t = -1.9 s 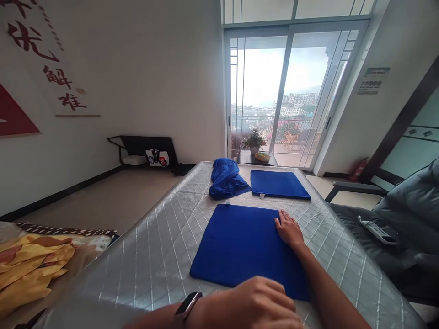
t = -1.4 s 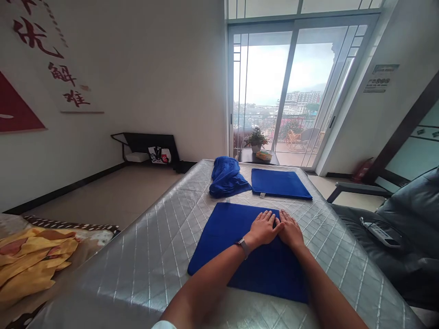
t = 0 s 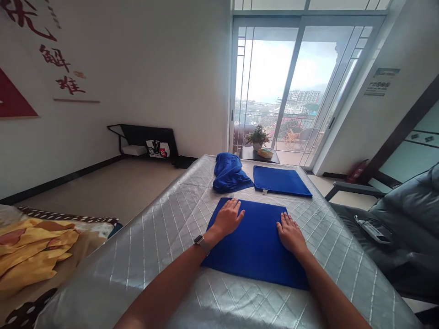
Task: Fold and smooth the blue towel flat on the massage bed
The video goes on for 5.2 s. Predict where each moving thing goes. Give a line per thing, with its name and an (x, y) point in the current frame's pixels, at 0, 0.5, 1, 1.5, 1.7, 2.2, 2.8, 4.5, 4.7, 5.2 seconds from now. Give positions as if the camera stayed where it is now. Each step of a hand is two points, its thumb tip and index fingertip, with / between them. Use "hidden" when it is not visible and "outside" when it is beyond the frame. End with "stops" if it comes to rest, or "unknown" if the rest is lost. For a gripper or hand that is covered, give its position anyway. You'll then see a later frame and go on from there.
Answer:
blue towel with white tag: (252, 237) (252, 237) (252, 237) (252, 237) (252, 237) (252, 237) (251, 237) (266, 293) (261, 277) (259, 247)
left hand: (245, 212)/(242, 203) (276, 232)/(270, 217) (229, 230)/(221, 215) (246, 241)/(242, 222) (293, 270)/(288, 241) (246, 263)/(246, 237) (203, 269)/(208, 263) (210, 215)/(214, 205) (222, 213)/(222, 210) (227, 200)/(227, 199)
right hand: (278, 225)/(282, 215) (279, 225)/(282, 215) (281, 224)/(283, 214) (281, 244)/(285, 231) (285, 248)/(283, 233) (282, 244)/(285, 230) (304, 291)/(297, 284) unknown

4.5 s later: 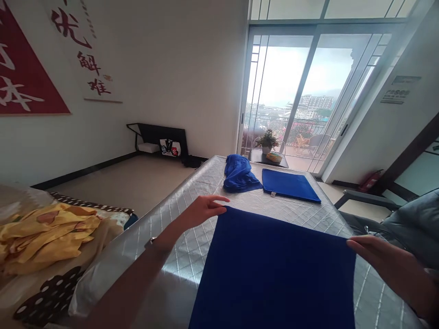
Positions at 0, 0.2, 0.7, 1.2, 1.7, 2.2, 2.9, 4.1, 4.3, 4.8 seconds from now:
blue towel with white tag: (278, 279) (270, 270) (267, 245) (267, 243) stops
left hand: (226, 209)/(228, 202) (234, 210)/(233, 208) (237, 199)/(237, 199) (236, 200)/(238, 197) (242, 202)/(242, 199) (246, 208)/(240, 199) (278, 220)/(271, 209) (235, 225)/(233, 212) (235, 222)/(236, 211) (254, 230)/(248, 215)

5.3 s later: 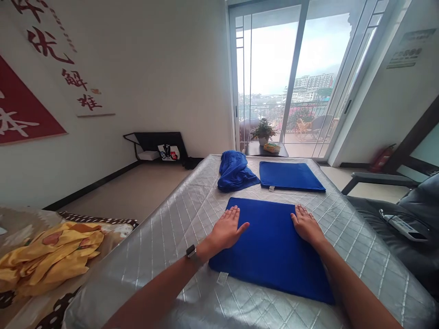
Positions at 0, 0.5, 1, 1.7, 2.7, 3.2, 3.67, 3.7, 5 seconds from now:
left hand: (250, 224)/(241, 211) (293, 215)/(283, 204) (247, 207)/(239, 199) (234, 201)/(233, 197) (233, 197)/(233, 197) (233, 197)/(233, 196) (231, 194)/(233, 194) (231, 194)/(233, 194) (285, 208)/(283, 205)
right hand: (292, 215)/(296, 206) (294, 216)/(296, 207) (293, 215)/(296, 206) (299, 211)/(298, 205) (301, 207)/(302, 206) (298, 203)/(299, 203) (299, 200)/(299, 198) (298, 199)/(298, 198) (289, 210)/(290, 202)

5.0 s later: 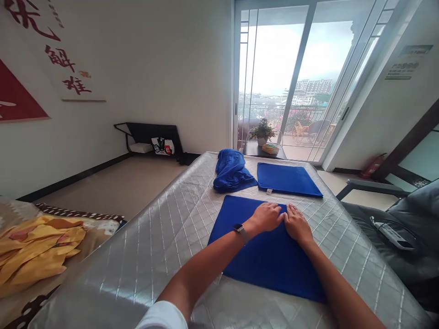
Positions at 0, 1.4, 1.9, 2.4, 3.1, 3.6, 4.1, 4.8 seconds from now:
left hand: (283, 214)/(280, 210) (246, 207)/(239, 198) (297, 219)/(294, 210) (260, 212)/(256, 202) (243, 209)/(236, 198) (252, 205)/(240, 197) (289, 215)/(281, 206) (242, 209)/(233, 199)

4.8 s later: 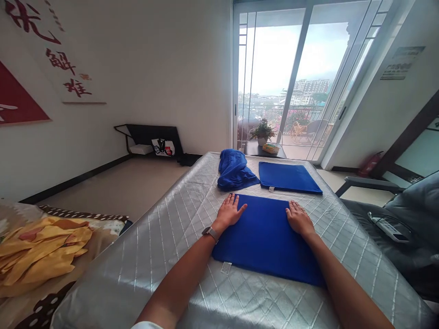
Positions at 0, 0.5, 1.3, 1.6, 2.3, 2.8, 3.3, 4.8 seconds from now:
left hand: (246, 205)/(237, 196) (246, 205)/(238, 196) (292, 219)/(282, 208) (253, 217)/(245, 205) (247, 217)/(233, 204) (303, 242)/(293, 223) (236, 245)/(229, 225) (243, 291)/(248, 259)
right hand: (288, 210)/(290, 202) (288, 218)/(292, 209) (288, 219)/(291, 209) unknown

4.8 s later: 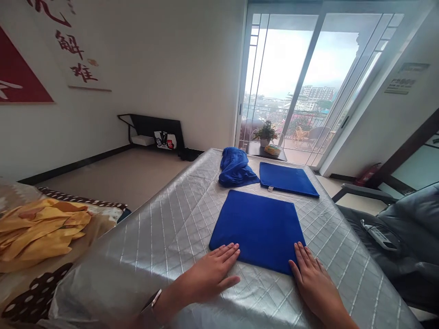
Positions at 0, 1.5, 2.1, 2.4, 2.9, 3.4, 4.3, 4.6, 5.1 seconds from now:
left hand: (239, 280)/(245, 252) (270, 236)/(266, 216) (242, 230)/(235, 211) (242, 231)/(235, 211) (240, 229)/(235, 211) (257, 217)/(248, 205) (248, 199)/(239, 192) stops
right hand: (292, 265)/(293, 248) (284, 233)/(288, 221) (284, 231)/(287, 219) (283, 212)/(286, 204) (284, 210)/(289, 204) unknown

